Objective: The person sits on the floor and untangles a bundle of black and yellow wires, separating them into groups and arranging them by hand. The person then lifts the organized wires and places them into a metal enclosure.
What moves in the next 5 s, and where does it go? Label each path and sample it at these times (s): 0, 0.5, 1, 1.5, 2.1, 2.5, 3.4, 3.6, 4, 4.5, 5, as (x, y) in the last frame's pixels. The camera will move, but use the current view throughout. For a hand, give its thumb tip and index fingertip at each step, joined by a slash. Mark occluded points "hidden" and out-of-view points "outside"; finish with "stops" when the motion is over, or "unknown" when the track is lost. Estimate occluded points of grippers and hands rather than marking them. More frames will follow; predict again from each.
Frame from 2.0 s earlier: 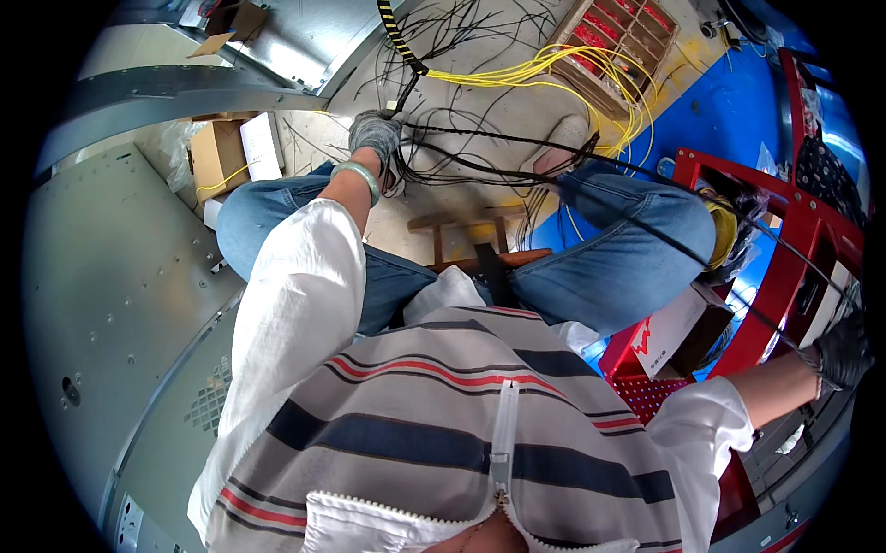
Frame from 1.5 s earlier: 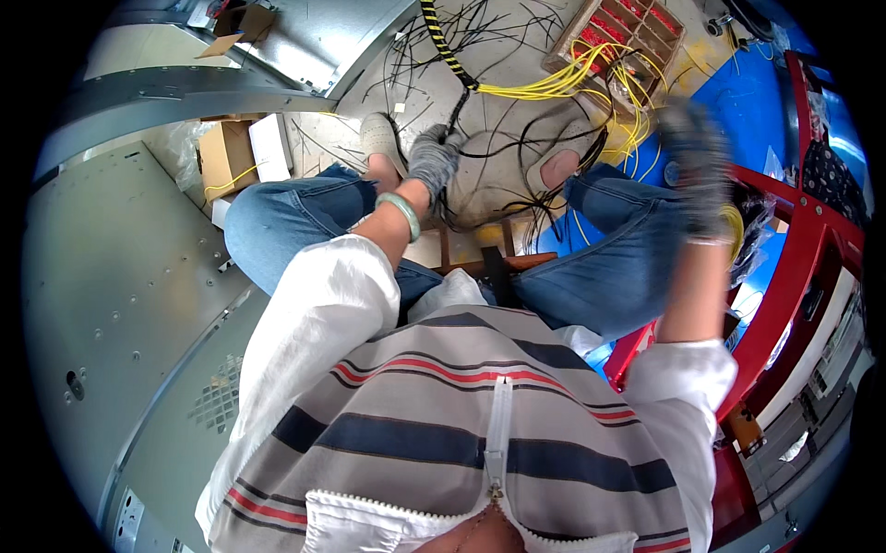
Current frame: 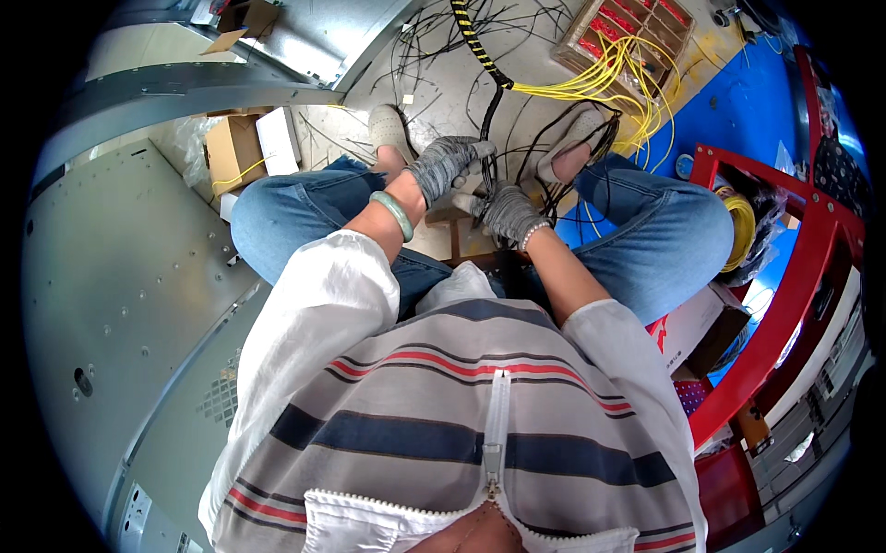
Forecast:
black and yellow wire harness: (493, 111) (446, 79) (459, 102) (465, 89) (523, 134) (517, 152) (412, 67) (440, 73) (471, 86) (418, 81) (492, 70)
black spiral wrap strip: (554, 138) (604, 152) (535, 165) (509, 156) (593, 130) hidden hidden hidden (543, 105) hidden hidden
left hand: (491, 149)/(490, 155) (438, 112)/(437, 117) (453, 136)/(442, 126) (464, 126)/(464, 132) (491, 173)/(497, 160) (507, 182)/(512, 185) (408, 100)/(408, 107) (422, 113)/(420, 113) (473, 123)/(475, 128) (331, 49)/(335, 44) (376, 41)/(373, 34)

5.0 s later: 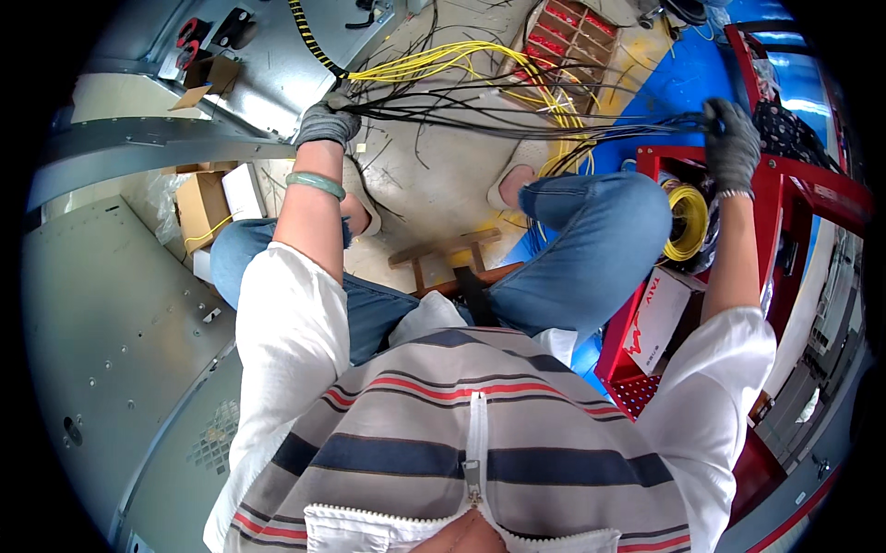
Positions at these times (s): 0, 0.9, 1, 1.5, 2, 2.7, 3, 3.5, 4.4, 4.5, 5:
black and yellow wire harness: (429, 111) (441, 135) (461, 135) (431, 160) (440, 177) (381, 181) (375, 182) (394, 113) (421, 128) (424, 128) (430, 142)
black spiral wrap strip: hidden hidden hidden hidden hidden hidden hidden (515, 154) (494, 133) (495, 134) (474, 143)
left hand: (327, 95)/(324, 89) (351, 106)/(358, 102) (336, 104)/(347, 98) (338, 100)/(343, 95) (336, 108)/(346, 104) (336, 103)/(344, 104) (359, 112)/(360, 115) (394, 129)/(399, 131) (423, 163)/(422, 158) (425, 163)/(425, 162) (435, 175)/(441, 185)
right hand: (708, 111)/(714, 103) (702, 170)/(692, 169) (749, 173)/(740, 165) (765, 158)/(767, 153) (714, 152)/(700, 137) (574, 432)/(582, 434) (549, 446)/(553, 444) (441, 194)/(447, 191) (422, 175)/(426, 189) (428, 168)/(434, 180) (430, 208)/(436, 216)

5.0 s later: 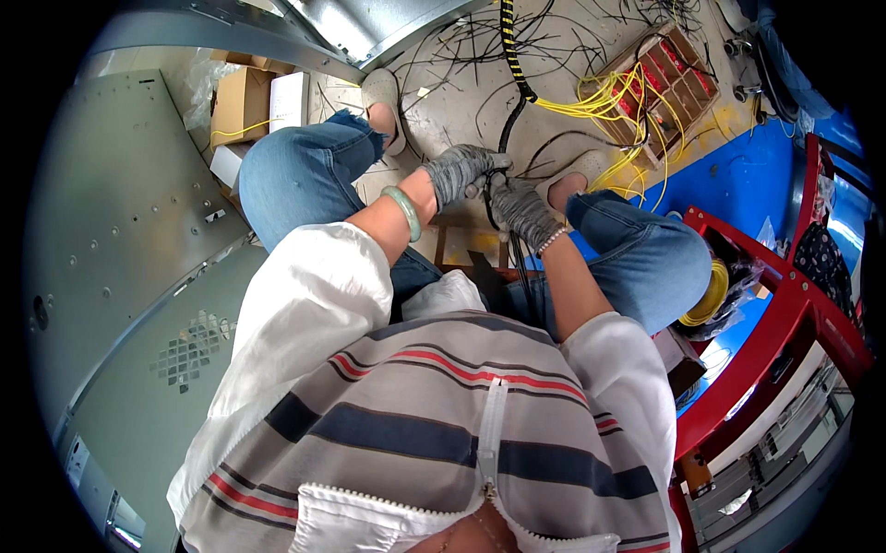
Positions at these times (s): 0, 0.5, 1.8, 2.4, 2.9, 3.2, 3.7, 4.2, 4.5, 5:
black and yellow wire harness: (511, 122) (485, 100) (498, 111) (491, 103) (479, 104) (476, 100) (505, 105) (506, 115) (497, 118) (473, 95)
black spiral wrap strip: (554, 141) (613, 167) (539, 163) (561, 112) (628, 161) (629, 175) (574, 134) (569, 161) (574, 149) (635, 210)
left hand: (505, 156)/(506, 168) (486, 125)/(489, 133) (497, 147)/(494, 157) (493, 140)/(485, 151) (481, 137)/(475, 143) (473, 134)/(466, 136) (482, 150)/(482, 143) (493, 156)/(503, 163) (497, 159)/(493, 167) (467, 129)/(468, 138)
right hand: (485, 185)/(487, 195) (820, 314)/(815, 287) (590, 174)/(591, 162) (545, 174)/(568, 137) (793, 213)/(791, 206) unknown

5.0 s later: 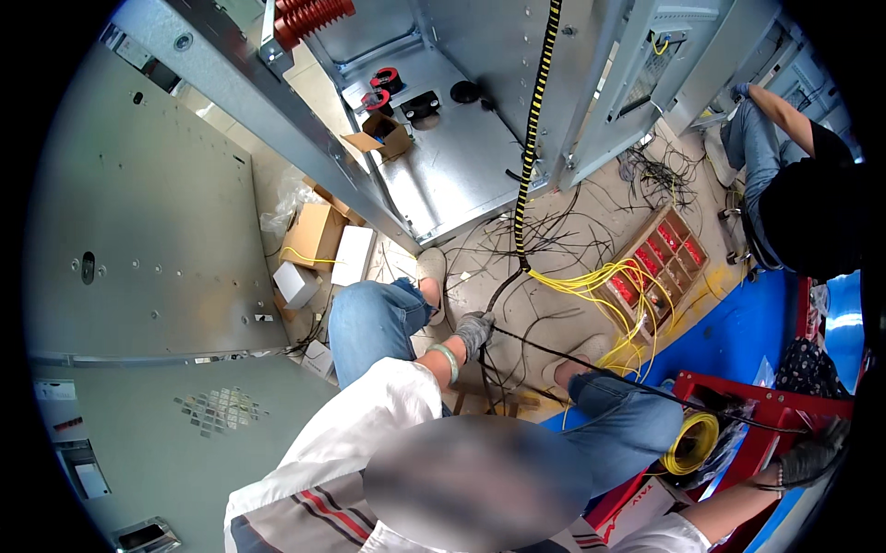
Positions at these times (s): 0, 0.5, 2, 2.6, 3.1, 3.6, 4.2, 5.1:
black and yellow wire harness: (504, 288) (520, 295) (495, 275) (505, 280) (523, 288) (525, 293) (502, 278) (533, 295)
black spiral wrap strip: (623, 380) (565, 328) (612, 349) (553, 321) (547, 334) (535, 329) (611, 372) (560, 305)
left hand: (495, 315)/(495, 323) (505, 334)/(507, 330) (489, 306)/(487, 318) (499, 313)/(501, 316) (511, 327)/(513, 329) (515, 336)/(514, 342) (497, 314)/(498, 321) (517, 343)/(524, 339)
right hand: (834, 410)/(841, 400) (520, 366)/(521, 352) (825, 414)/(823, 398) (646, 350)/(646, 332) (513, 353)/(516, 356) (505, 363)/(506, 366) unknown

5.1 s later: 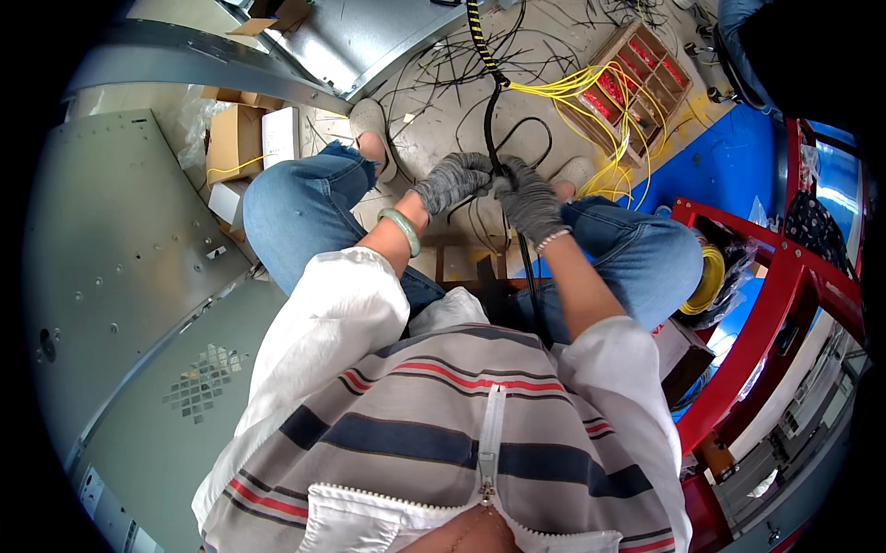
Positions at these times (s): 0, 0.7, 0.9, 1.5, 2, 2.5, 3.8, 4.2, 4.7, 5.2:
black and yellow wire harness: (490, 118) (474, 117) (474, 116) (477, 120) (442, 108) (441, 107) (469, 119) (474, 120) (437, 105) (436, 101)
black spiral wrap strip: (526, 124) (537, 167) (552, 179) (557, 194) (548, 175) (591, 184) (550, 136) (577, 147) (513, 164) (605, 226)
left hand: (485, 178)/(491, 171) (467, 169)/(465, 162) (468, 168)/(467, 163) (479, 177)/(487, 182) (451, 156)/(448, 164) (446, 155)/(446, 156) (484, 188)/(487, 195) (485, 185)/(477, 196) (446, 153)/(437, 165) (441, 147)/(436, 153)
right hand: (501, 180)/(508, 158) (744, 172)/(750, 157) (519, 195)/(530, 166) (482, 200)/(474, 211) (667, 211)/(648, 179) (856, 273)/(865, 260) (472, 215)/(485, 200) (472, 203)/(490, 198) (626, 175)/(607, 176) unknown

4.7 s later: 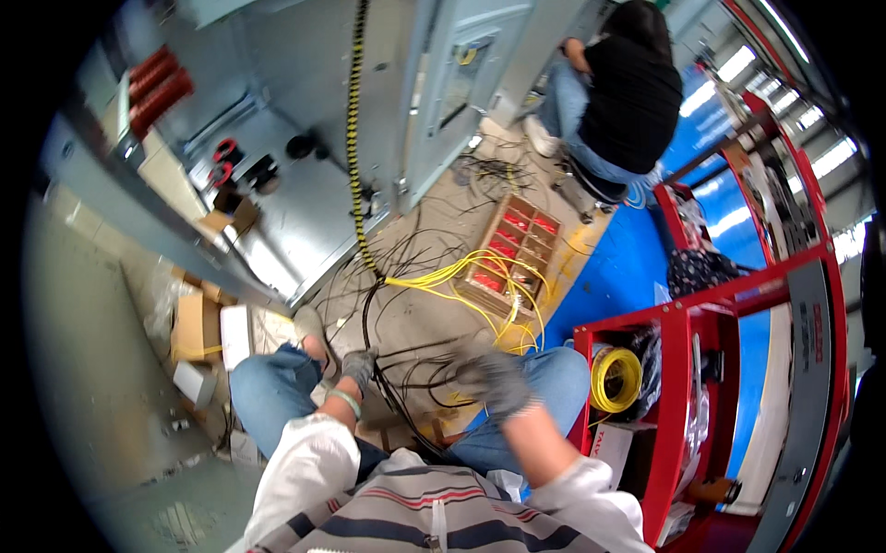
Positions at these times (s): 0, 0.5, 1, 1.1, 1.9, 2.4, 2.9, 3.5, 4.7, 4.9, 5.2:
black and yellow wire harness: (367, 308) (366, 304) (361, 262) (354, 244) (351, 193) (346, 205) (339, 186) (346, 189) (328, 264) (322, 286) (332, 260)
black spiral wrap strip: (422, 348) (513, 374) (400, 310) (399, 289) (359, 206) (354, 206) (353, 202) (378, 216) (432, 327) (432, 327) hidden
left hand: (378, 348)/(373, 359) (374, 343)/(371, 349) (350, 279)/(348, 290) (336, 256)/(332, 268) (326, 204)/(320, 210) (332, 240)/(337, 240) (320, 202)/(320, 203) (326, 213)/(324, 218) (283, 251)/(272, 242) (280, 253)/(262, 243) (254, 248)/(249, 241)
right hand: (502, 334)/(489, 339) (777, 286)/(757, 264) (461, 306)/(460, 295) (451, 288)/(452, 279) (374, 231)/(381, 212) (374, 225)/(376, 211) (373, 222)/(380, 206) (360, 377)/(360, 386) (651, 299)/(650, 291) (586, 233)/(585, 201) (467, 348)/(464, 323)

